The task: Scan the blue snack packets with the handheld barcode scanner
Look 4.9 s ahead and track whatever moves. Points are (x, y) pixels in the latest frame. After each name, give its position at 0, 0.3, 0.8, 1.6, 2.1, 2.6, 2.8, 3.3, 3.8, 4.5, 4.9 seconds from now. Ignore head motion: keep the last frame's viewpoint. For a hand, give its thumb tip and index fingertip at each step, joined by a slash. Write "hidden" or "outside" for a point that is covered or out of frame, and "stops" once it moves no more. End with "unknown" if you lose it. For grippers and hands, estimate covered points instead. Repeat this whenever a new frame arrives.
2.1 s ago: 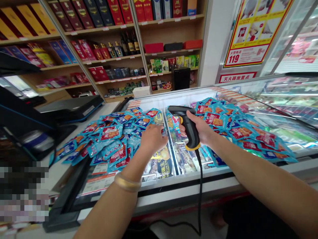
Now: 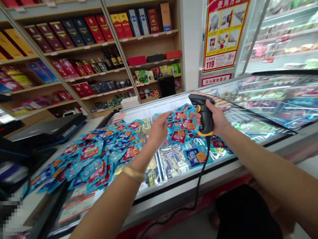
black and yellow barcode scanner: (205, 114) (224, 117) (212, 114) (167, 132) (162, 140) (162, 140) (162, 140) (187, 120) (225, 114) (175, 121) (164, 136)
blue snack packet: hidden hidden hidden (137, 142) (137, 133) (139, 135) (139, 135) (156, 120) hidden hidden hidden
left hand: (165, 120)/(171, 112) (202, 133)/(195, 118) (171, 134)/(168, 121) (143, 148)/(141, 138) (130, 128)/(142, 131) (134, 129)/(144, 132) (134, 129)/(143, 133) (156, 124)/(154, 120) (200, 124)/(198, 115) (144, 128)/(139, 121) (136, 137)/(132, 133)
right hand: (205, 98)/(200, 110) (225, 101)/(218, 113) (213, 98)/(206, 109) (163, 117)/(161, 129) (156, 125)/(157, 138) (155, 126)/(156, 138) (155, 125)/(156, 138) (185, 105)/(181, 116) (226, 100)/(219, 110) (172, 104)/(168, 116) (159, 122)/(158, 132)

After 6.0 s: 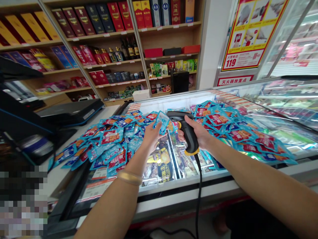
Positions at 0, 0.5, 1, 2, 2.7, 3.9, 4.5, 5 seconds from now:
black and yellow barcode scanner: (188, 131) (187, 131) (236, 115) (211, 114) (188, 128) (185, 134) (208, 119) (252, 120)
blue snack packet: hidden hidden hidden hidden (150, 133) (157, 125) (172, 114) hidden
left hand: (163, 121)/(162, 121) (164, 121)/(164, 122) (191, 112)/(193, 106) (161, 124)/(159, 113) (149, 126)/(150, 128) (159, 129)/(158, 130) (165, 121)/(167, 113) (208, 126)/(201, 115)
right hand: (183, 115)/(179, 126) (182, 115)/(179, 126) (238, 97)/(229, 108) (211, 95)/(203, 108) (184, 112)/(180, 124) (179, 118)/(177, 130) (203, 103)/(198, 115) (255, 103)/(243, 115)

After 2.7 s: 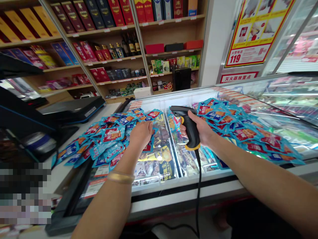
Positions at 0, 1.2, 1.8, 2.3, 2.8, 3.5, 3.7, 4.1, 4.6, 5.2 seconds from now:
black and yellow barcode scanner: (190, 126) (187, 132) (211, 117) (258, 118) (243, 112) (188, 131) (187, 132) (186, 134) (186, 134) (202, 121)
blue snack packet: (152, 131) (159, 122) (174, 112) hidden hidden hidden hidden hidden hidden hidden
blue snack packet: hidden hidden hidden hidden hidden (145, 124) (150, 122) (154, 124) (157, 125) (166, 119)
left hand: (151, 123)/(151, 126) (160, 126)/(159, 128) (167, 119)/(168, 111) (210, 124)/(204, 113) (187, 120)/(181, 110) (158, 134)/(151, 124) (155, 124)/(150, 116) (149, 119)/(156, 118) (153, 120)/(158, 119) (169, 116)/(169, 114)
right hand: (186, 109)/(183, 122) (181, 116)/(179, 129) (207, 101)/(201, 113) (261, 100)/(248, 113) (247, 92)/(234, 106) (183, 114)/(181, 127) (182, 114)/(179, 128) (181, 115)/(178, 129) (180, 116)/(176, 129) (201, 103)/(196, 116)

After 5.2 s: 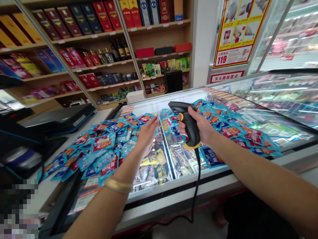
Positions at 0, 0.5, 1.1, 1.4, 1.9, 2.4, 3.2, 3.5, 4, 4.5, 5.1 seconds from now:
black and yellow barcode scanner: (190, 123) (241, 115) (190, 123) (168, 136) (171, 138) (171, 139) (171, 142) (171, 142) (212, 118) (233, 115) (172, 130)
blue snack packet: hidden hidden hidden (135, 142) (142, 137) (139, 134) (143, 132) (143, 132) (175, 118) hidden hidden
left hand: (159, 121)/(160, 118) (186, 108)/(188, 108) (147, 128)/(145, 122) (137, 148)/(133, 137) (146, 144)/(139, 126) (144, 141)/(135, 126) (147, 137)/(141, 126) (147, 137)/(140, 125) (169, 120)/(176, 113) (194, 120)/(194, 111) (143, 157)/(145, 140)
right hand: (187, 107)/(184, 119) (242, 96)/(231, 109) (187, 105)/(182, 118) (162, 117)/(161, 131) (166, 121)/(163, 134) (165, 122)/(165, 134) (162, 125)/(161, 138) (162, 125)/(160, 138) (208, 102)/(204, 113) (230, 100)/(226, 111) (165, 117)/(165, 127)

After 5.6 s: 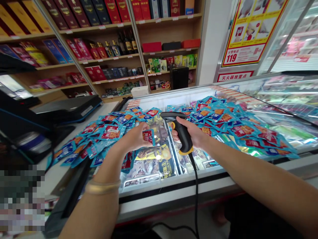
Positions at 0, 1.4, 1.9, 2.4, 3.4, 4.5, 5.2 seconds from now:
black and yellow barcode scanner: (182, 131) (181, 138) (238, 111) (260, 114) (176, 132) (180, 131) (181, 130)
blue snack packet: (148, 136) (143, 124) hidden hidden hidden hidden hidden
blue snack packet: hidden hidden hidden hidden hidden (141, 109) (152, 118)
left hand: (153, 145)/(150, 131) (130, 111)/(147, 115) (199, 97)/(195, 96) (213, 113)/(204, 100) (139, 150)/(138, 133) (132, 108)/(136, 113) (156, 120)/(148, 118)
right hand: (175, 117)/(174, 127) (172, 123)/(170, 136) (236, 93)/(228, 105) (260, 97)/(251, 108) (170, 118)/(168, 129) (174, 115)/(172, 126) (176, 114)/(173, 124)

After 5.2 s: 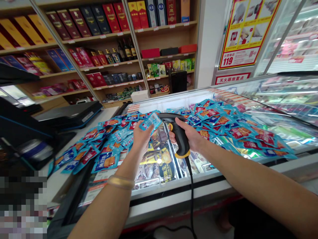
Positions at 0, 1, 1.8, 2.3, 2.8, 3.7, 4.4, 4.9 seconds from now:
black and yellow barcode scanner: (179, 133) (212, 115) (252, 111) (181, 124) (183, 131) (182, 133) (239, 114) (253, 115)
blue snack packet: (152, 122) (173, 114) hidden hidden hidden hidden hidden hidden
blue snack packet: hidden hidden hidden (142, 127) (143, 122) (155, 125) (203, 125) hidden
left hand: (155, 124)/(148, 122) (174, 116)/(173, 108) (209, 115)/(202, 104) (147, 126)/(141, 117) (147, 122)/(143, 116) (150, 119)/(157, 122) (210, 134)/(205, 115) (222, 140)/(217, 117)
right hand: (174, 118)/(172, 128) (211, 99)/(206, 111) (255, 92)/(243, 105) (177, 106)/(175, 119) (178, 115)/(176, 128) (175, 118)/(175, 130) (239, 97)/(229, 110) (256, 98)/(244, 110)

